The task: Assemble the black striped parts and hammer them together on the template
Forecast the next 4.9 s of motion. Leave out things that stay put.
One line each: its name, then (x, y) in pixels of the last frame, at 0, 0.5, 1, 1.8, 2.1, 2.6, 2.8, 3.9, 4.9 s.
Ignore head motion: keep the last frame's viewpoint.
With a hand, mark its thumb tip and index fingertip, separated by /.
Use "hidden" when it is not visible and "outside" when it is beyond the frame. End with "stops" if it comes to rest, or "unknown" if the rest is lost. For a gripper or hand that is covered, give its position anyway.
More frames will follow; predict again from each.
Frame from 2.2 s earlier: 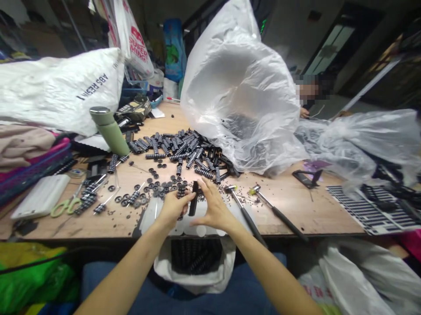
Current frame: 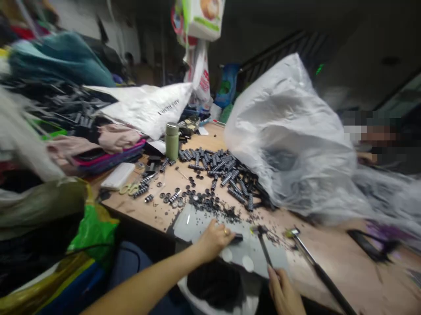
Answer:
black-handled hammer: (266, 255) (265, 257) (234, 257) (258, 243) (278, 245) (291, 264) stops
black striped roller: (229, 236) (233, 232) (226, 234) (232, 228) hidden hidden hidden hidden hidden
black plastic bracket: (234, 237) (237, 233) (228, 234) (235, 228) hidden hidden hidden hidden hidden
black striped roller: hidden hidden hidden hidden hidden (241, 218) (231, 213) (226, 227) (232, 244)
black plastic bracket: hidden hidden hidden hidden hidden hidden hidden (241, 227) (237, 242)
left hand: (228, 242)/(235, 236) (236, 248)/(241, 235) (239, 256)/(241, 234) (234, 236)/(241, 229) (233, 273)/(243, 267) (235, 225)/(245, 214) (231, 217)/(235, 207) (238, 215)/(236, 212) (243, 222)/(243, 229)
right hand: (271, 270)/(265, 275) (267, 270)/(264, 283) (238, 268)/(238, 280) (261, 256)/(262, 267) (275, 240)/(279, 242) (245, 221)/(247, 232) (248, 205)/(244, 205) (233, 252)/(249, 205) (226, 267)/(245, 220)

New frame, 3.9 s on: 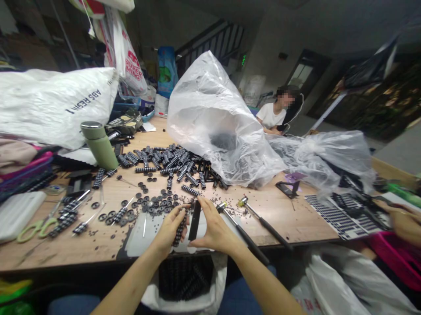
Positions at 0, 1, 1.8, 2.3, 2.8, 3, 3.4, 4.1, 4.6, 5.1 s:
black-handled hammer: (242, 232) (242, 232) (242, 232) (240, 228) (241, 228) (236, 228) (220, 234) (223, 223) (233, 225) (233, 225)
black striped roller: (180, 227) (187, 242) (200, 234) (199, 229) (200, 230) (199, 228) (194, 227) (202, 243) hidden hidden
black plastic bracket: (195, 220) (192, 237) (202, 232) (201, 227) (202, 229) (202, 227) (197, 225) (203, 241) hidden hidden
left hand: (189, 211)/(190, 207) (195, 216)/(198, 221) (203, 236)/(205, 220) (193, 232)/(203, 224) (193, 236)/(203, 228) (190, 232)/(201, 225) (207, 246)/(204, 224) (196, 229)/(200, 225) (183, 176)/(181, 176) (188, 206)/(188, 209)
right hand: (191, 249)/(198, 197) (185, 267)/(196, 213) (196, 245)/(203, 217) (239, 228)/(242, 224) (231, 229)/(235, 223) (242, 234)/(243, 239) (230, 248)/(228, 260) (232, 230)/(234, 240) (225, 193)/(225, 191) (205, 213)/(210, 212)

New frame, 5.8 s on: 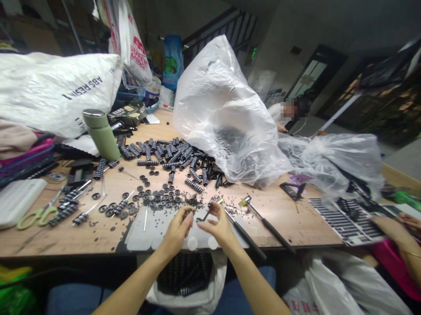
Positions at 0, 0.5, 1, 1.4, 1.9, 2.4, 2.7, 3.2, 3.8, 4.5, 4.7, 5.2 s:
black-handled hammer: (242, 231) (242, 231) (242, 231) (242, 231) (242, 231) (235, 222) (230, 229) (204, 236) (234, 217) (241, 230) (243, 233) (243, 233)
black striped roller: (185, 219) (188, 235) (191, 235) (192, 236) (201, 227) (205, 223) (204, 224) (198, 222) hidden hidden hidden hidden
black plastic bracket: (207, 214) (194, 230) (195, 232) (196, 233) (203, 224) (207, 221) (207, 223) (200, 221) hidden hidden hidden hidden
black striped roller: hidden hidden hidden hidden hidden hidden hidden hidden hidden (184, 179) (185, 199) (170, 215)
left hand: (194, 215)/(196, 210) (196, 211)/(200, 212) (198, 213)/(200, 220) (200, 216)/(202, 222) (203, 228)/(206, 216) (194, 227)/(205, 221) (206, 237)/(210, 223) (211, 251)/(209, 221) (181, 192)/(178, 181) (181, 185)/(179, 173) (179, 204)/(181, 195) (175, 223)/(181, 211)
right hand: (198, 225)/(207, 205) (188, 263)/(196, 208) (189, 258)/(198, 211) (189, 260)/(199, 212) (195, 243)/(205, 211) (239, 235)/(236, 242) (235, 243)/(232, 254) (213, 250)/(210, 256) (240, 226)/(242, 233) (209, 197)/(210, 191) (205, 192)/(204, 183) (194, 179)/(192, 181)

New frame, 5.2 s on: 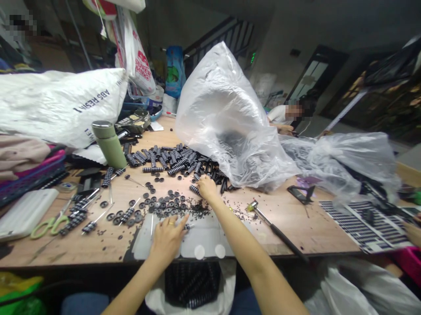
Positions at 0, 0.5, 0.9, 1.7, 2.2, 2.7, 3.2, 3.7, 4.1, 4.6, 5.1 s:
black striped roller: (176, 223) (184, 217) (188, 222) (184, 217) (186, 217) (172, 214) (171, 211) (187, 218) (193, 220) (185, 213) (192, 208)
left hand: (181, 231)/(187, 218) (190, 216)/(191, 209) (194, 221)/(195, 213) (190, 216)/(191, 209) (193, 215)/(193, 207) (179, 210)/(177, 205) (180, 206)/(180, 203) (194, 217)/(194, 208) (200, 219)/(199, 210) (194, 214)/(188, 206) (204, 203)/(198, 205)
right hand: (199, 185)/(197, 187) (194, 207)/(192, 202) (197, 217)/(194, 211) (194, 213)/(191, 208) (198, 218)/(188, 212) (195, 182)/(192, 182) (190, 186)/(189, 181) (195, 214)/(195, 207) (205, 221)/(197, 219) (221, 193)/(217, 191) (202, 220)/(204, 216)

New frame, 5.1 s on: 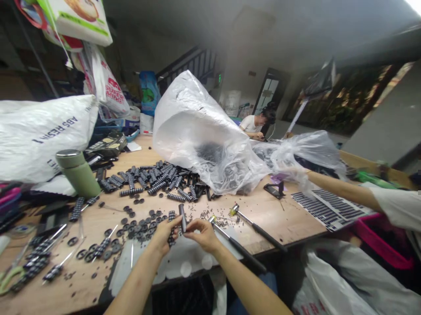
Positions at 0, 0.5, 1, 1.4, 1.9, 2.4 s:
black-handled hammer: (237, 246) (237, 246) (237, 246) (237, 246) (237, 241) (225, 239)
black striped roller: (173, 224) (169, 225) (176, 250) (186, 254) (195, 247) (191, 246)
black plastic bracket: (183, 219) (180, 228) (180, 247) (189, 253) (198, 246) (194, 244)
left hand: (184, 216)/(180, 219) (182, 225)/(176, 228) (181, 226)/(183, 227) (193, 233)/(193, 232) (190, 252)/(197, 244) (184, 253)/(193, 243)
right hand: (184, 235)/(186, 230) (180, 250)/(177, 210) (173, 280)/(179, 222) (179, 283)/(190, 226) (214, 246)/(220, 230) (229, 249)/(229, 257)

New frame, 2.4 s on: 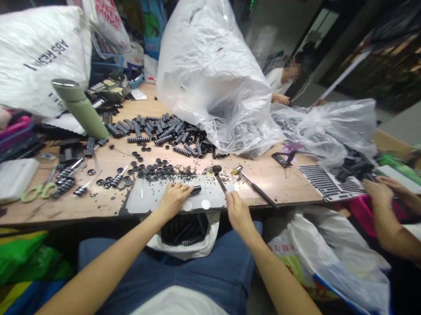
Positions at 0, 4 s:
right hand: (226, 196)/(225, 202) (184, 146)/(185, 146)

